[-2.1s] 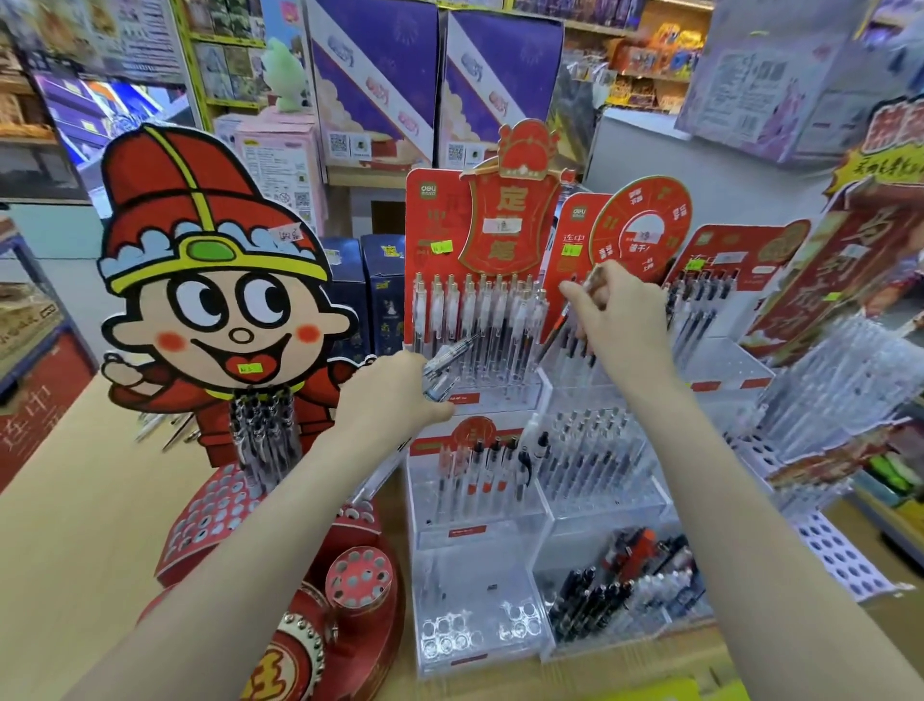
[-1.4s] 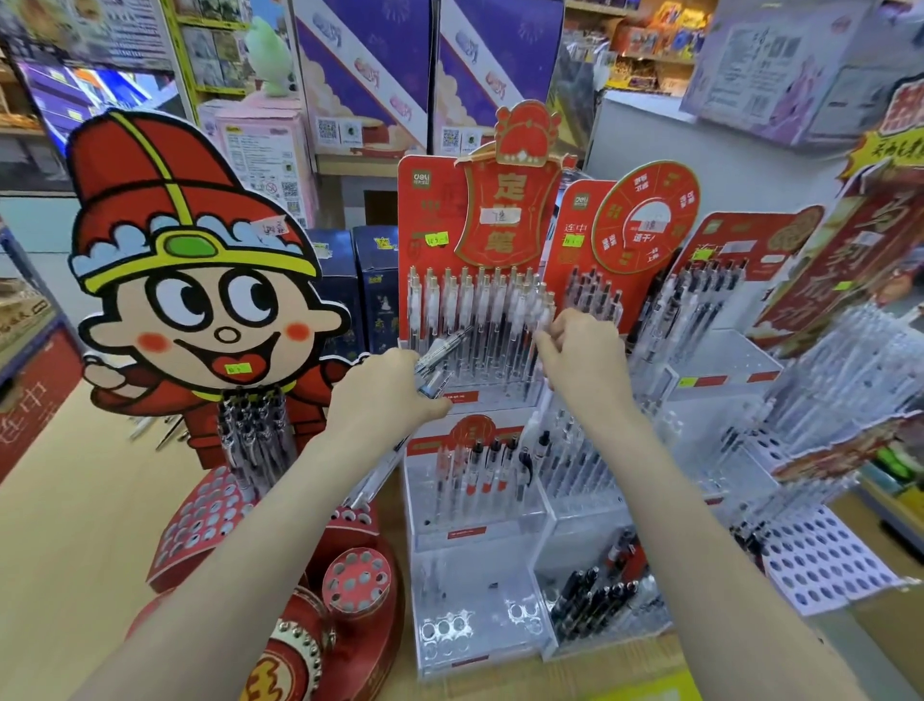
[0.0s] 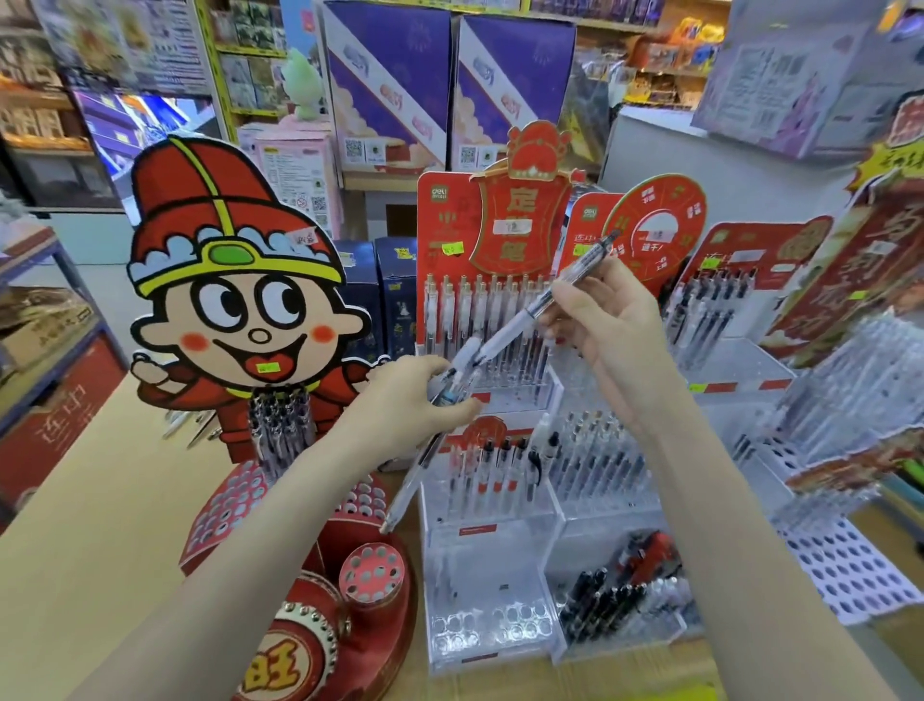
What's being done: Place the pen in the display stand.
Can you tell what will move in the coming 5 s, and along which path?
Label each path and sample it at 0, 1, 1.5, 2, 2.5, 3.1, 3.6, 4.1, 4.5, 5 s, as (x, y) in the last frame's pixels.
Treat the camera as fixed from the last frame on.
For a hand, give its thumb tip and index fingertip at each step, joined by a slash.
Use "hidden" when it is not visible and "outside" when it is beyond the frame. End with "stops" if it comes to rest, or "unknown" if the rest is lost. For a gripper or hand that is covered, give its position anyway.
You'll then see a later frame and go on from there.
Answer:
bunch of assorted pens: (445, 393) (196, 531) (212, 518) (161, 499) (136, 492) (67, 566) outside outside outside outside
clear pen with black clicker: (543, 302) (350, 444) (305, 457) (292, 462) hidden hidden hidden hidden hidden hidden
clear pen with red band: hidden hidden hidden hidden (277, 461) (158, 549) outside outside outside outside
white pen: hidden hidden hidden hidden (139, 590) outside outside outside outside outside
left hand: (485, 395)/(467, 381) (237, 511)/(187, 538) (238, 525)/(187, 540) (210, 501)/(175, 498) (197, 487)/(182, 503) (146, 507)/(119, 546) outside outside outside outside
right hand: (549, 286)/(557, 280) (348, 423)/(359, 424) (295, 450)/(312, 454) (271, 469)/(306, 459) (331, 419)/(314, 427) (143, 577)/(164, 533) outside outside outside outside

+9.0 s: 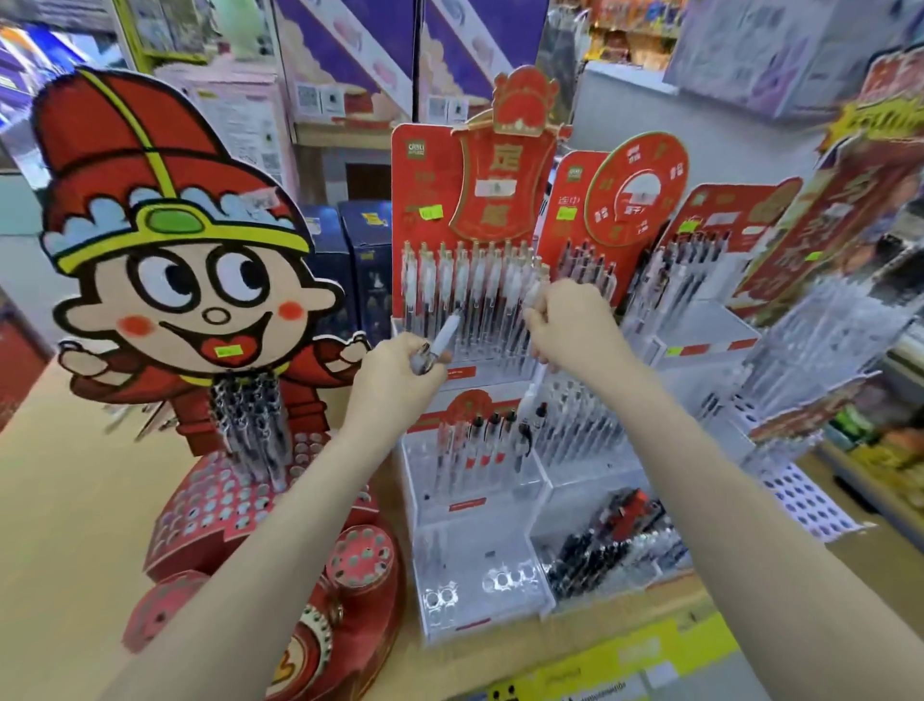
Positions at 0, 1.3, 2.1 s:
left hand: (432, 358)/(436, 364) (442, 365)/(449, 366) (454, 339)/(463, 337)
right hand: (532, 310)/(535, 333) (509, 306)/(521, 338) (536, 389)/(517, 404)

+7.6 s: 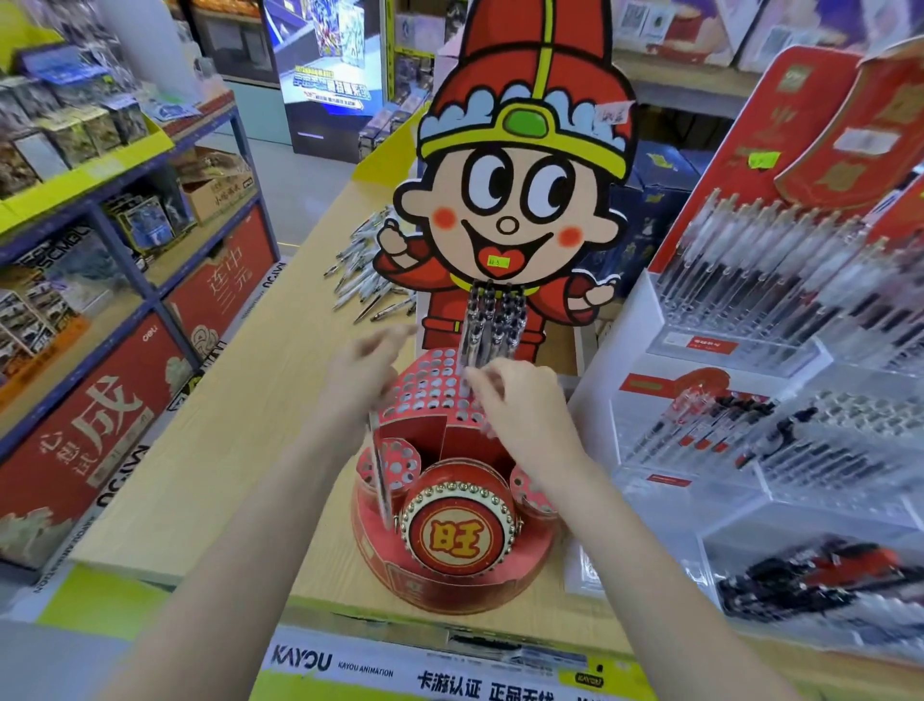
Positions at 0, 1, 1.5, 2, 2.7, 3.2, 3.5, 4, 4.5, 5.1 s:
clear pen with red band: (380, 463) (532, 357) (775, 329) (845, 290) (837, 271) (814, 284) hidden hidden hidden hidden
bunch of white and clear pens: hidden hidden hidden hidden hidden hidden hidden hidden (352, 275) (354, 294)
small bunch of black-tipped pens: hidden hidden hidden hidden hidden hidden hidden hidden (442, 298) (382, 341)
left hand: (392, 316)/(412, 323) (530, 346)/(530, 339) (731, 292)/(755, 250) (680, 317)/(699, 307) (685, 308)/(707, 295) (680, 314)/(702, 301) (622, 306)/(647, 285) (290, 327)/(304, 322) (367, 286)/(346, 270) (327, 309)/(338, 310)
right hand: (468, 363)/(476, 398) (562, 395)/(561, 379) (759, 343)/(764, 336) (845, 264)/(832, 268) (800, 297)/(789, 312) (799, 306)/(776, 322) (738, 286)/(737, 297) (328, 327)/(337, 331) (407, 287)/(452, 301) (368, 354)/(368, 357)

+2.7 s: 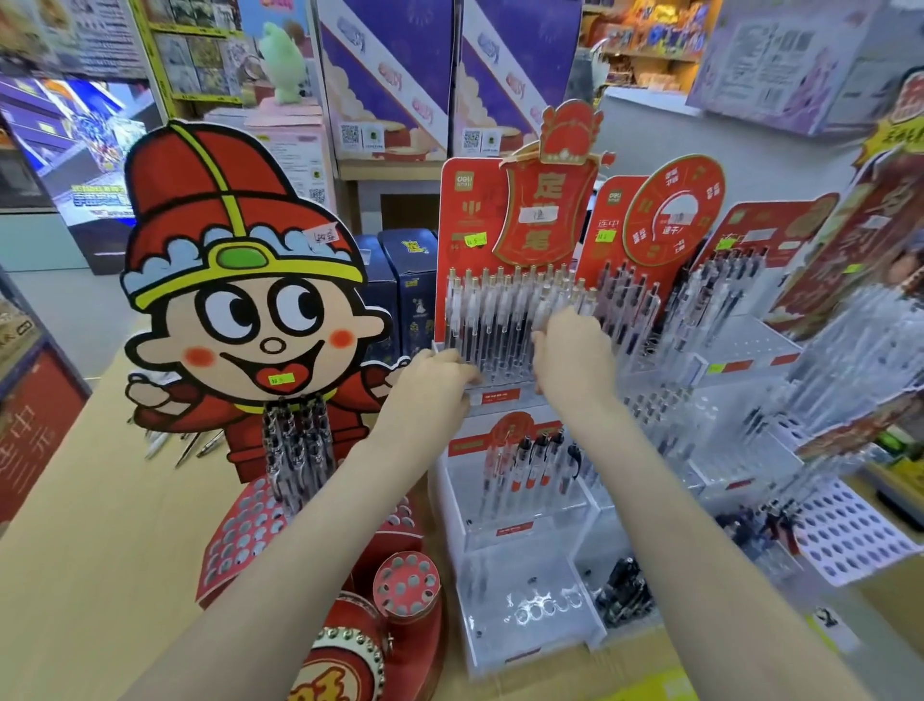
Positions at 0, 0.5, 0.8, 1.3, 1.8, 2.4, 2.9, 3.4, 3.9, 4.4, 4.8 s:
bunch of white and clear pens: hidden hidden hidden hidden (163, 411) (171, 431) (96, 507) (13, 540) outside outside (703, 559)
small bunch of black-tipped pens: hidden hidden hidden hidden (280, 403) (212, 478) (117, 508) (93, 518) (149, 635) outside (910, 632)
white pen: hidden hidden hidden hidden hidden hidden hidden (30, 579) outside outside (795, 558)
left hand: (464, 373)/(483, 353) (464, 378)/(482, 358) (399, 395)/(417, 367) (61, 516)/(84, 501) (183, 420)/(154, 407) (138, 461)/(155, 456) (59, 532)/(71, 528) outside outside outside (735, 602)/(709, 600)
right hand: (547, 337)/(544, 352) (550, 344)/(540, 361) (484, 351)/(496, 355) (116, 498)/(134, 496) (236, 404)/(293, 402) (198, 499)/(198, 502) (90, 510)/(92, 524) (76, 512)/(61, 512) (113, 595)/(101, 604) outside (886, 566)/(828, 555)

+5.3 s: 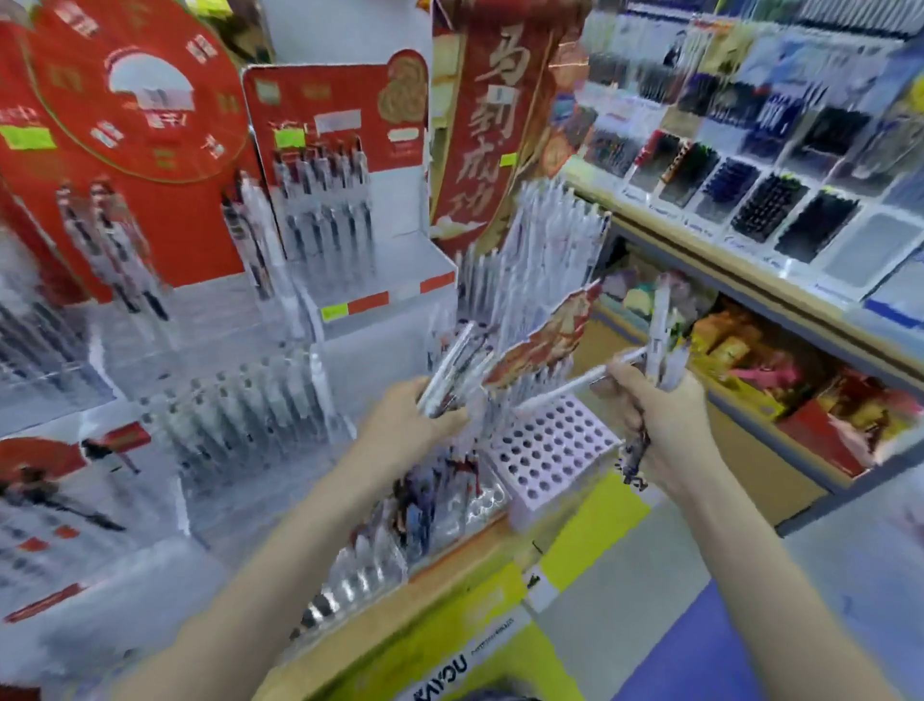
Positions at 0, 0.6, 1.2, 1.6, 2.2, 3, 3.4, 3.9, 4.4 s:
bunch of white and clear pens: (450, 376) (468, 383) (449, 394) (480, 361) (442, 354) outside outside outside outside
small bunch of black-tipped pens: (654, 376) (527, 394) (523, 399) (584, 354) (664, 308) (224, 400) outside outside outside
white pen: (575, 384) (522, 400) (512, 412) hidden hidden hidden hidden hidden hidden
clear pen with black clicker: hidden hidden hidden (524, 343) (567, 310) (94, 492) outside outside outside
left hand: (472, 409)/(447, 415) (483, 401)/(476, 406) (471, 412)/(463, 415) (508, 329)/(499, 348) (459, 311)/(466, 321) outside outside outside outside
right hand: (608, 356)/(611, 387) (520, 409)/(533, 404) (510, 412)/(519, 401) (543, 350)/(561, 379) (622, 317)/(595, 311) (116, 412)/(141, 456) outside outside outside

